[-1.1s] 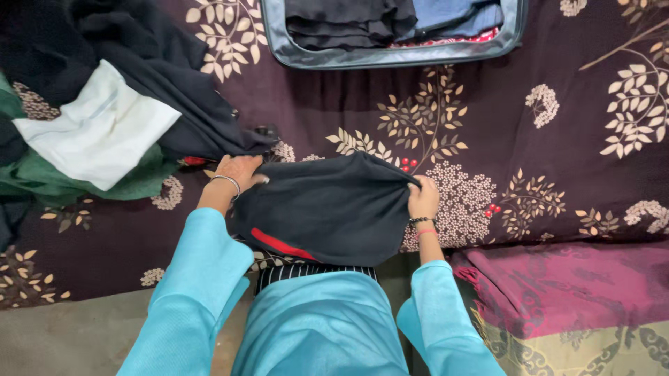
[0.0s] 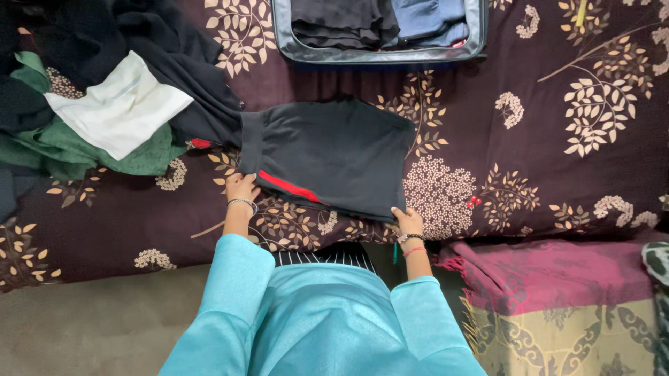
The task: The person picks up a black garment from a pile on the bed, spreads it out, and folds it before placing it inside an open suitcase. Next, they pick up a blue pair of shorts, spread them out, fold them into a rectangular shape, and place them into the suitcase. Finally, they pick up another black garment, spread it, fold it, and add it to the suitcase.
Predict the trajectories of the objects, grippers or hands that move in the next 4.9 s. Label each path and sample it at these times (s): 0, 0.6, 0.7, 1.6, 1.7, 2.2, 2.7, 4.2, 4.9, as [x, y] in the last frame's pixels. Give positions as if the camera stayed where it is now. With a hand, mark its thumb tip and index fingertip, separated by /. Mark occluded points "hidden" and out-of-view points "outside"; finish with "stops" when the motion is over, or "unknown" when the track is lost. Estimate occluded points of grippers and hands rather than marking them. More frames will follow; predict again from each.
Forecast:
black shorts with red stripe: [329, 159] [331, 176] [333, 174] [369, 175] [367, 177] [364, 175] [366, 168] [344, 177] [343, 179]
left hand: [254, 173]/[253, 173] [266, 191]/[263, 184] [279, 186]/[274, 177] [328, 228]/[348, 203] [329, 241]/[344, 212] [329, 222]/[317, 206] [335, 200]/[327, 188] [309, 201]/[309, 201] [299, 227]/[300, 220]
right hand: [393, 207]/[394, 209] [380, 205]/[389, 189] [353, 191]/[363, 173] [388, 195]/[399, 180] [389, 198]/[400, 189] [386, 194]/[392, 197] [387, 179]/[390, 151] [326, 217]/[317, 190] [380, 225]/[372, 208]

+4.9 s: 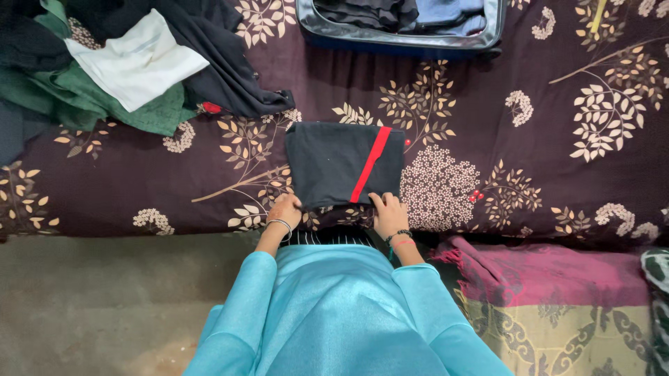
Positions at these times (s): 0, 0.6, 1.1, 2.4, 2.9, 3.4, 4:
black shorts with red stripe: [345, 165] [347, 166] [346, 173] [417, 145] [481, 36] outside outside
left hand: [297, 208]/[298, 202] [305, 204]/[295, 188] [310, 195]/[292, 185] [397, 156]/[388, 149] [451, 38]/[437, 27] outside outside
right hand: [376, 213]/[370, 195] [370, 196]/[371, 179] [381, 184]/[408, 165] [460, 149]/[456, 145] [535, 45]/[528, 37] outside outside

